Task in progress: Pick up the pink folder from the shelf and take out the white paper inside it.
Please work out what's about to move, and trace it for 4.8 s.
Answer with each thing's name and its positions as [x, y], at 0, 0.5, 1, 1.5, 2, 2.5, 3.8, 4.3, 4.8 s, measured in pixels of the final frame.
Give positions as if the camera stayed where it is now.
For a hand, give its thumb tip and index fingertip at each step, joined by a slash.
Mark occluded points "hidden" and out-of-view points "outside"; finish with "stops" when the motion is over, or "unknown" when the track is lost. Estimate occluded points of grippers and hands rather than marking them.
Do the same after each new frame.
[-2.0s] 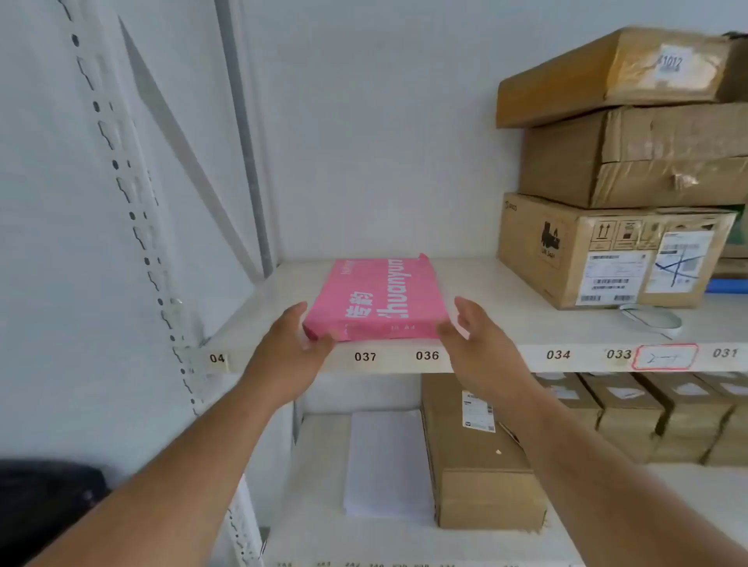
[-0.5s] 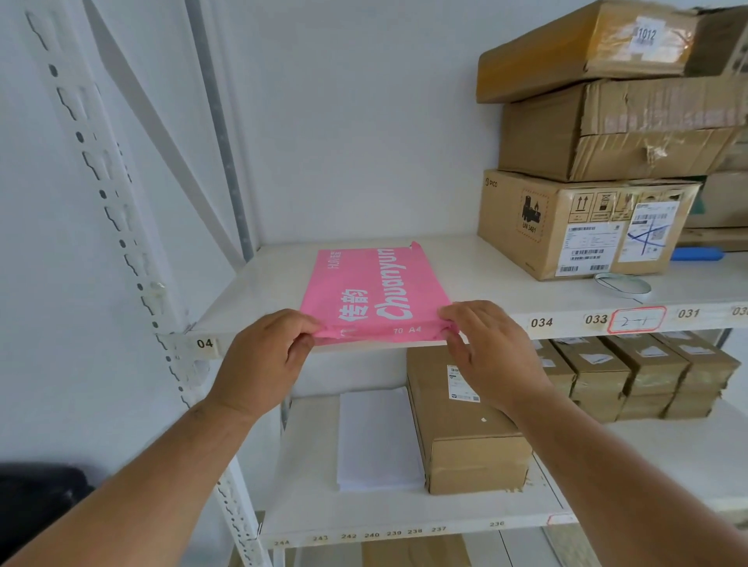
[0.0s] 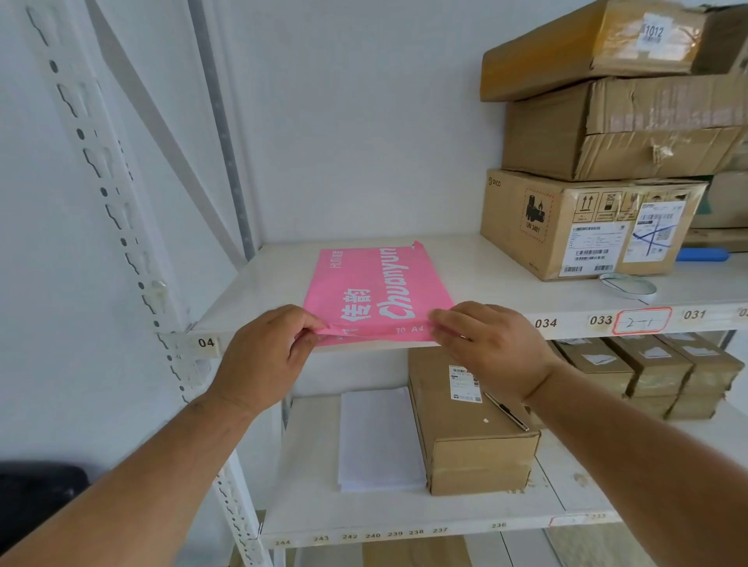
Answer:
stack of white paper sheets: hidden hidden hidden hidden hidden [369, 342] [369, 342] [369, 342] [388, 339]
left hand: [311, 332]/[318, 326] [312, 333]/[317, 330] [327, 329]/[320, 330] [330, 313]/[324, 310] [310, 353]/[317, 305] [307, 320]/[307, 303] [364, 325]/[368, 309] [369, 329]/[361, 314] [369, 322]/[358, 313]
right hand: [447, 331]/[441, 327] [444, 320]/[449, 323] [439, 319]/[440, 320] [441, 316]/[443, 317] [414, 348]/[421, 360] [427, 360]/[445, 341] [407, 351]/[437, 330] [388, 357]/[383, 346] [384, 340]/[379, 333]

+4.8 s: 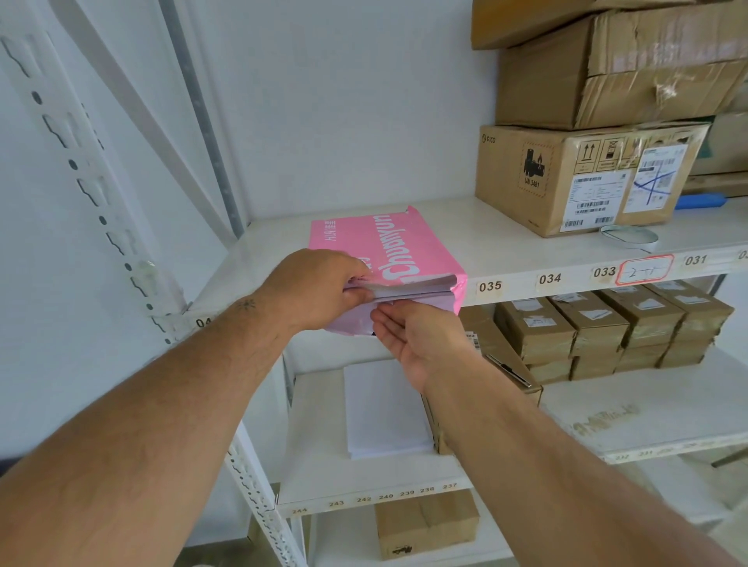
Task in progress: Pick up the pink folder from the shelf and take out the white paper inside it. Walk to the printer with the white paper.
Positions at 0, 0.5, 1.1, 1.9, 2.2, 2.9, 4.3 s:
pink paper package: [382, 255] [382, 255] [381, 253] [388, 251] [387, 251] [385, 249] [378, 276]
stack of white paper sheets: [409, 293] [405, 292] [403, 290] [390, 282] [396, 293] [440, 284] hidden
left hand: [373, 289]/[361, 281] [373, 288]/[360, 283] [368, 285]/[358, 280] [369, 276]/[370, 268] [382, 298]/[396, 270] [369, 279]/[394, 260] [315, 367]/[365, 402]
right hand: [389, 307]/[383, 300] [382, 304]/[379, 295] [385, 308]/[382, 299] [396, 305]/[385, 309] [396, 295]/[396, 279] [409, 309]/[403, 308] [534, 497]/[542, 459]

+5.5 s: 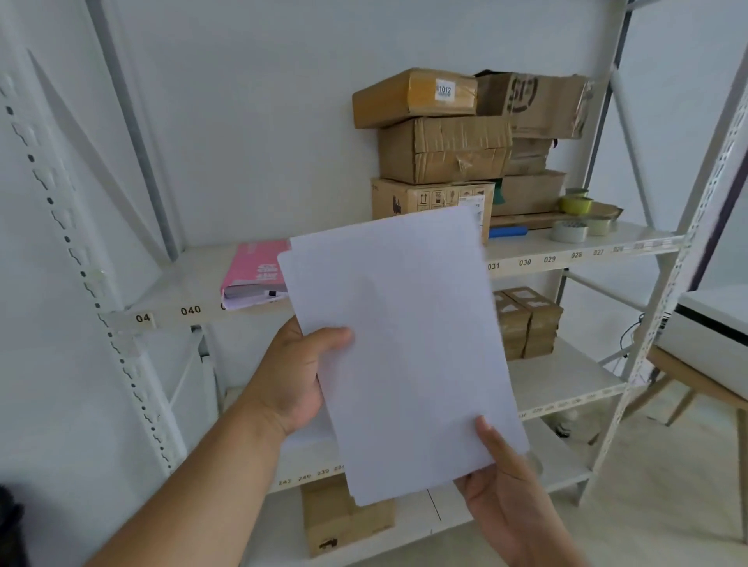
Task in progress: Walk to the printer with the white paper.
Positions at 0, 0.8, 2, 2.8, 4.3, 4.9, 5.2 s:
stack of white paper sheets: [403, 351] [506, 390] outside outside outside outside outside
left hand: [354, 341]/[363, 309] [462, 352]/[467, 336] outside outside outside outside outside
right hand: [477, 420]/[465, 394] [566, 459]/[566, 417] outside outside outside outside outside

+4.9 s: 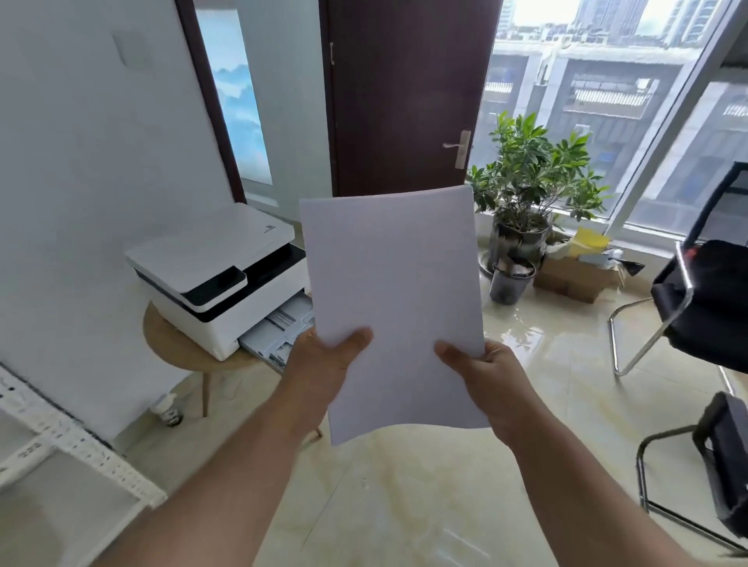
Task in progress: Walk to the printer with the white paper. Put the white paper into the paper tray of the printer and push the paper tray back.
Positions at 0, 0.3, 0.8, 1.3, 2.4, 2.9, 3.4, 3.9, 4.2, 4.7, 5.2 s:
stack of white paper sheets: [395, 311] [376, 287] [337, 276] [327, 278] [322, 309] [322, 330] [321, 341] stops
left hand: [372, 331]/[365, 330] [355, 304]/[354, 301] [322, 290]/[322, 289] [318, 292]/[314, 288] [303, 319]/[307, 323] [305, 372]/[282, 375] [300, 379]/[284, 376] [294, 362]/[283, 364] [310, 361]/[309, 357] [311, 368]/[299, 362] [302, 374]/[290, 375]
right hand: [439, 344]/[435, 345] [412, 306]/[409, 310] [378, 290]/[370, 287] [377, 279]/[367, 282] [355, 325]/[358, 324] [350, 346]/[351, 345] [347, 355]/[349, 357] [345, 352]/[347, 352] [345, 353]/[347, 352] [347, 355]/[347, 356] [352, 354]/[351, 352]

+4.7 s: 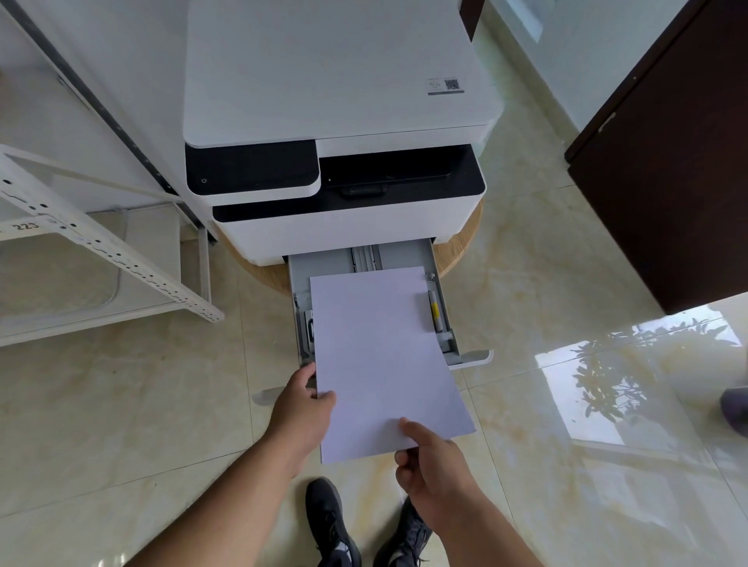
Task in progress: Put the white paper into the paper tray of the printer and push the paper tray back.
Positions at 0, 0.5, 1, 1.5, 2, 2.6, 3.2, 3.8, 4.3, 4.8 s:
stack of white paper sheets: [383, 360] [381, 357] [380, 355] [379, 339] [378, 332] [377, 325] [377, 321] [375, 316] [375, 310] [374, 307]
left hand: [331, 397]/[330, 363] [313, 392]/[308, 369] [300, 395]/[306, 369] stops
right hand: [397, 428]/[396, 427] [405, 433]/[407, 432] [411, 436]/[404, 433] [412, 420]/[405, 418] [408, 413]/[401, 413] [408, 406]/[401, 407] [411, 402]/[407, 405] [408, 393]/[406, 395] [407, 384]/[406, 386] [405, 380]/[403, 380]

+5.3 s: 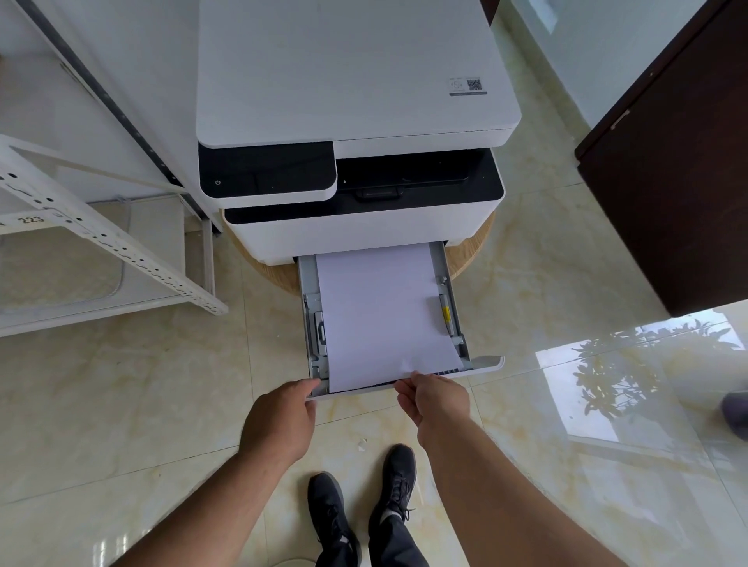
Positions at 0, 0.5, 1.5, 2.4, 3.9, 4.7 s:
left hand: [310, 394]/[316, 371] [310, 393]/[315, 370] [315, 395]/[316, 369] [359, 402]/[374, 375] [324, 322]/[317, 326] [332, 339]/[313, 329]
right hand: [412, 378]/[411, 377] [411, 370]/[409, 369] [422, 376]/[414, 374] [402, 395]/[405, 392] [450, 314]/[448, 327] [449, 320]/[455, 334]

